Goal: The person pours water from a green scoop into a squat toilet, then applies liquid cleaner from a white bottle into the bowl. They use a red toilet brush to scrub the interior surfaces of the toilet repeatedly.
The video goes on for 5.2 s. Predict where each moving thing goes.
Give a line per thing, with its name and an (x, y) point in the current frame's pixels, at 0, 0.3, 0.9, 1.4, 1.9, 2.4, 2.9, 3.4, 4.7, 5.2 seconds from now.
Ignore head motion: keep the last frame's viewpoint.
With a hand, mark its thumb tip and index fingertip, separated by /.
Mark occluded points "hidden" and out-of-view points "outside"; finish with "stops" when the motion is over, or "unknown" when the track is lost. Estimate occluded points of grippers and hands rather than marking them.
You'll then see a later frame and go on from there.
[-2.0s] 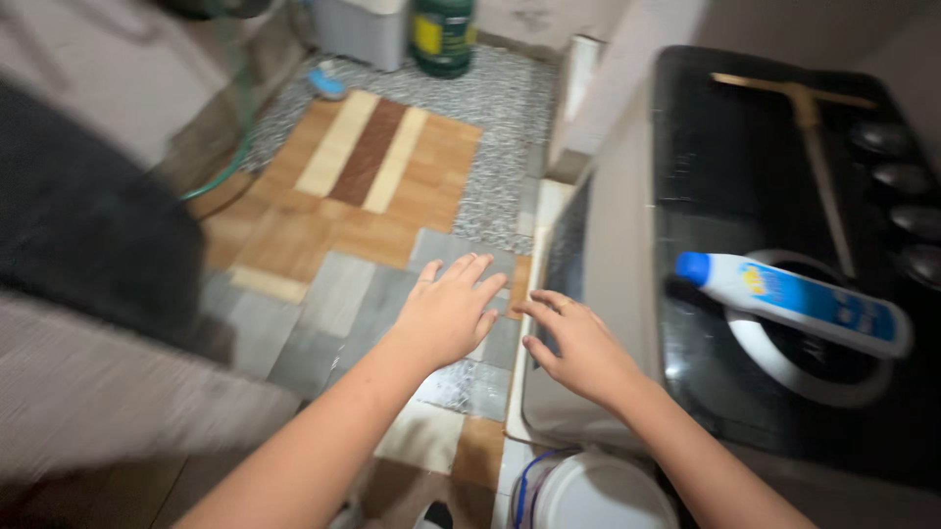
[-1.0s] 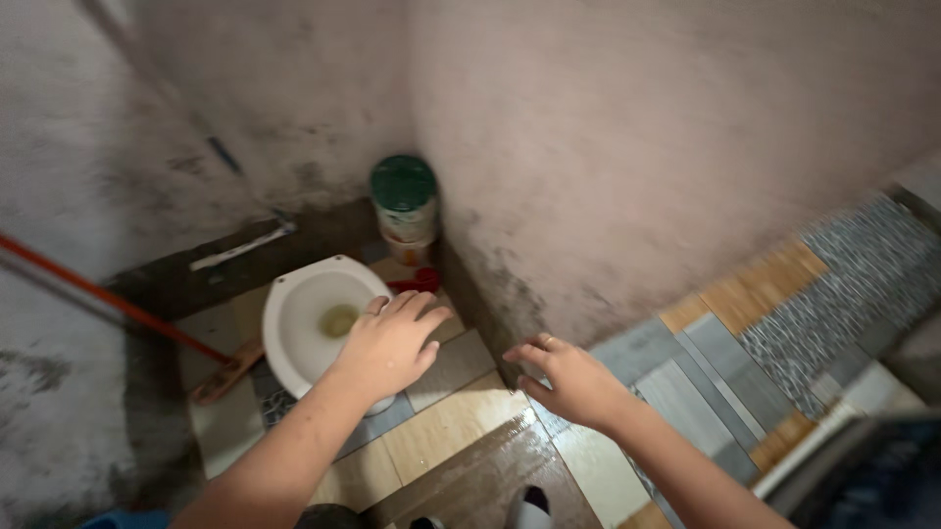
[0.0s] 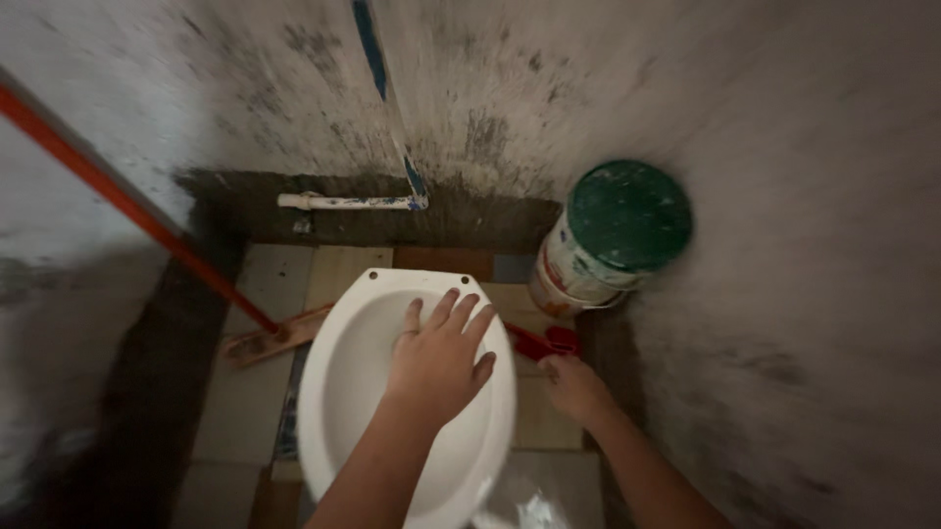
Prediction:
red toilet brush: (532, 344) (532, 344) (528, 349) (535, 324) (530, 328) (447, 503) outside outside outside outside
left hand: (489, 359)/(486, 308) (499, 325)/(500, 295) (515, 316)/(516, 292) (520, 312)/(524, 284) (517, 300)/(531, 266) (358, 519)/(387, 468) outside outside outside unknown
right hand: (549, 382)/(545, 365) (532, 348)/(528, 334) (528, 337)/(534, 336) (549, 344)/(557, 337) (599, 409)/(599, 393) outside/(681, 486) outside outside outside unknown

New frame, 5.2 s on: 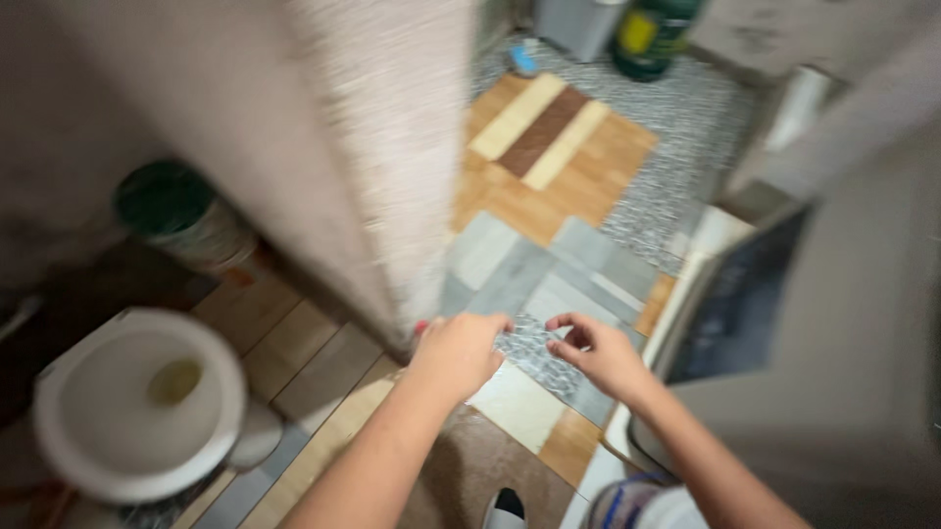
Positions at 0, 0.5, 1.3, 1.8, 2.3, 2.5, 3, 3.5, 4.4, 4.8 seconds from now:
white cleaner bottle with blue cap: hidden outside outside (526, 511) outside outside outside outside (111, 356) (95, 409)
left hand: (494, 358)/(505, 332) (794, 317)/(830, 284) (818, 370)/(866, 304) (384, 430)/(428, 396) outside outside outside (105, 428)/(91, 426) (191, 389)/(134, 375) (176, 443)/(120, 417)
right hand: (552, 348)/(552, 332) outside (877, 370)/(895, 335) (445, 439)/(441, 324) outside outside outside/(30, 452) (37, 373)/(43, 346) (135, 347)/(133, 319) (121, 399)/(118, 369)

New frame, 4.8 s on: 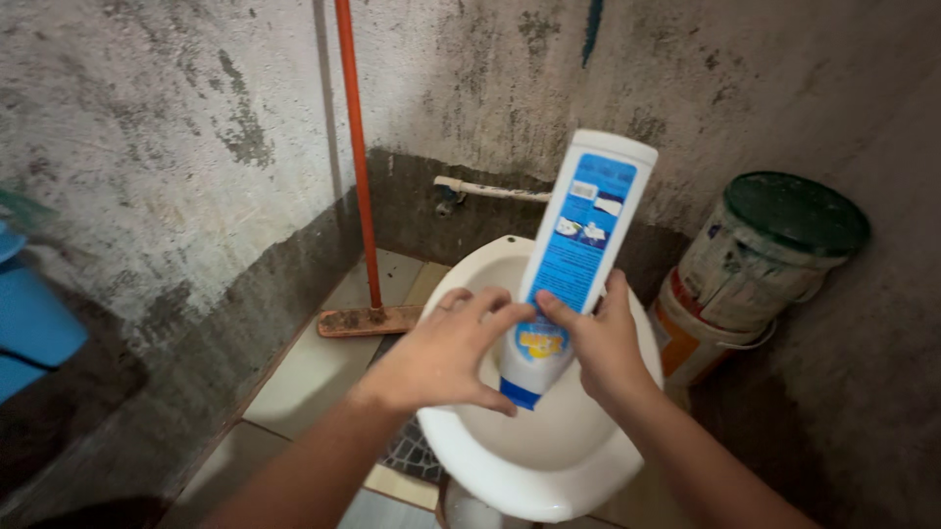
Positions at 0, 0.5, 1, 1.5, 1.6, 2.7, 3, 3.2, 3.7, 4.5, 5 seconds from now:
white cleaner bottle with blue cap: (578, 264) (517, 195) (537, 146) (622, 148) (649, 152) (663, 287) (541, 285) (529, 276) (705, 277) (676, 163) (576, 212)
left hand: (507, 416)/(529, 309) (444, 335)/(461, 246) (447, 267)/(456, 201) (481, 258)/(485, 196) (488, 262)/(492, 204) (492, 349)/(504, 285) (440, 359)/(446, 295) (426, 360)/(432, 298) (478, 363)/(492, 304) (501, 314)/(507, 258) (453, 323)/(454, 261)
right hand: (545, 295)/(578, 269) (486, 225)/(518, 206) (499, 171)/(547, 155) (578, 174)/(628, 163) (602, 180)/(653, 167) (622, 336)/(665, 283) (504, 331)/(546, 287) (487, 333)/(535, 290) (664, 315)/(709, 271) (611, 206)/(658, 173) (527, 252)/(567, 219)

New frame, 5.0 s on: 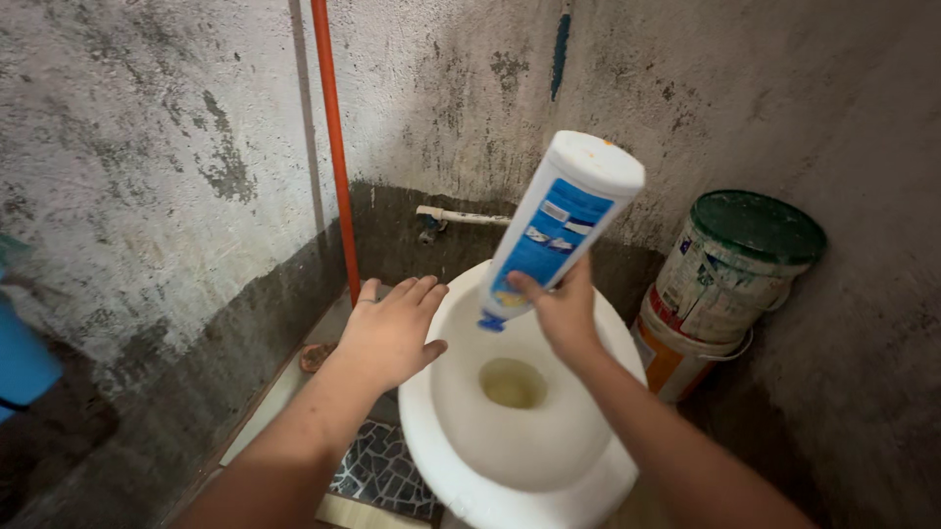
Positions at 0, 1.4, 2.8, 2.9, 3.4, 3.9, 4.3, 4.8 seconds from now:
white cleaner bottle with blue cap: (559, 232) (605, 285) (555, 252) (564, 256) (557, 260) (595, 278) (606, 299) (687, 259)
left hand: (439, 349)/(439, 285) (584, 343)/(555, 264) (567, 293)/(530, 234) (583, 289)/(548, 223) (563, 262)/(536, 230) (573, 325)/(554, 269) (590, 333)/(575, 307) (563, 371)/(540, 292)
right hand: (512, 274)/(550, 239) (571, 342)/(594, 287) (544, 302)/(563, 252) (541, 305)/(556, 251) (560, 251)/(567, 215) (603, 276)/(619, 235) (598, 326)/(595, 303) (668, 298)/(679, 266)

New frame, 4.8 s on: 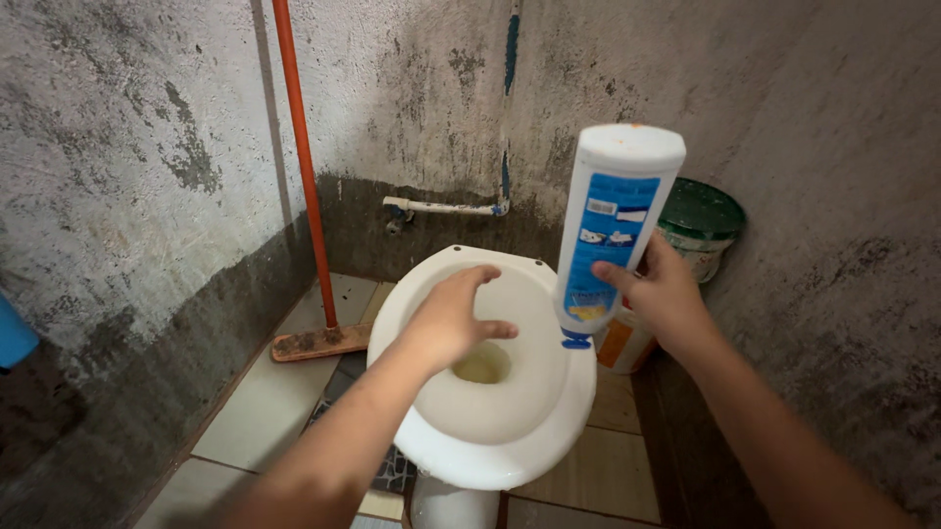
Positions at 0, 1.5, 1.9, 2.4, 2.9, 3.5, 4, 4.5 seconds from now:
white cleaner bottle with blue cap: (613, 235) (481, 208) (538, 278) (644, 311) (683, 427) (646, 481) (635, 479) (621, 502)
left hand: (514, 334)/(493, 270) (410, 317)/(392, 238) (431, 377)/(424, 268) (562, 408)/(541, 297) (676, 473)/(645, 425) outside/(623, 478) (626, 521)/(621, 484) (711, 528)/(730, 491)
right hand: (599, 269)/(609, 242) (463, 228)/(479, 206) (523, 305)/(532, 275) (648, 306)/(640, 296) (688, 412)/(673, 414) (652, 516)/(654, 495) (644, 525)/(651, 494) (731, 528)/(735, 513)

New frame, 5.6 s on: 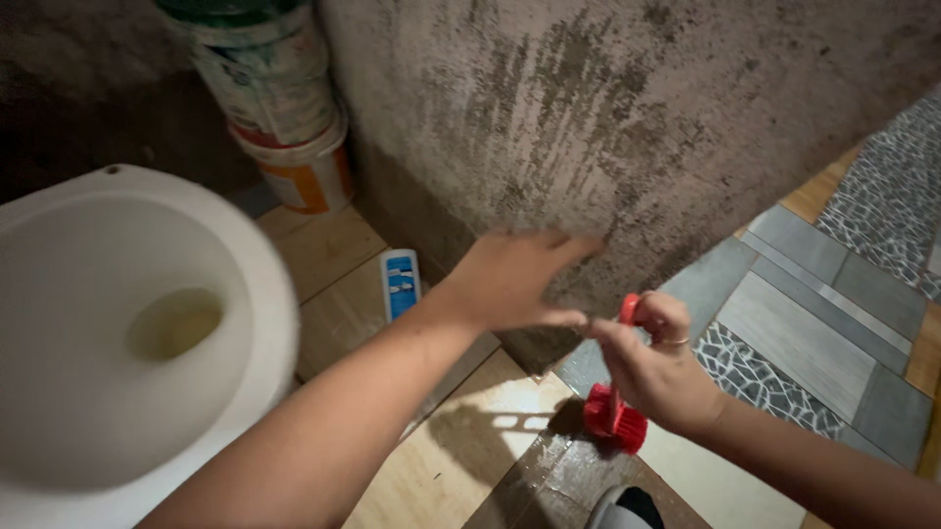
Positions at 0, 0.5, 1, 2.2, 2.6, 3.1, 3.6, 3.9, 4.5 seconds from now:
red toilet brush: (620, 376) (427, 272) (409, 212) (6, 283) (2, 290) (38, 274) (52, 251) (74, 276) (20, 278)
left hand: (584, 326)/(600, 243) (453, 265)/(449, 248) (422, 236)/(429, 182) outside outside (33, 356)/outside (109, 277)/(78, 247) (119, 295)/(85, 266) (84, 297)/(45, 264)
right hand: (603, 343)/(596, 335) (405, 203)/(400, 143) (472, 196)/(483, 196) (211, 327)/(136, 251) (241, 334)/(111, 293) (277, 328)/(155, 281) (225, 314)/(105, 267) (236, 345)/(137, 304) (204, 327)/(76, 307)

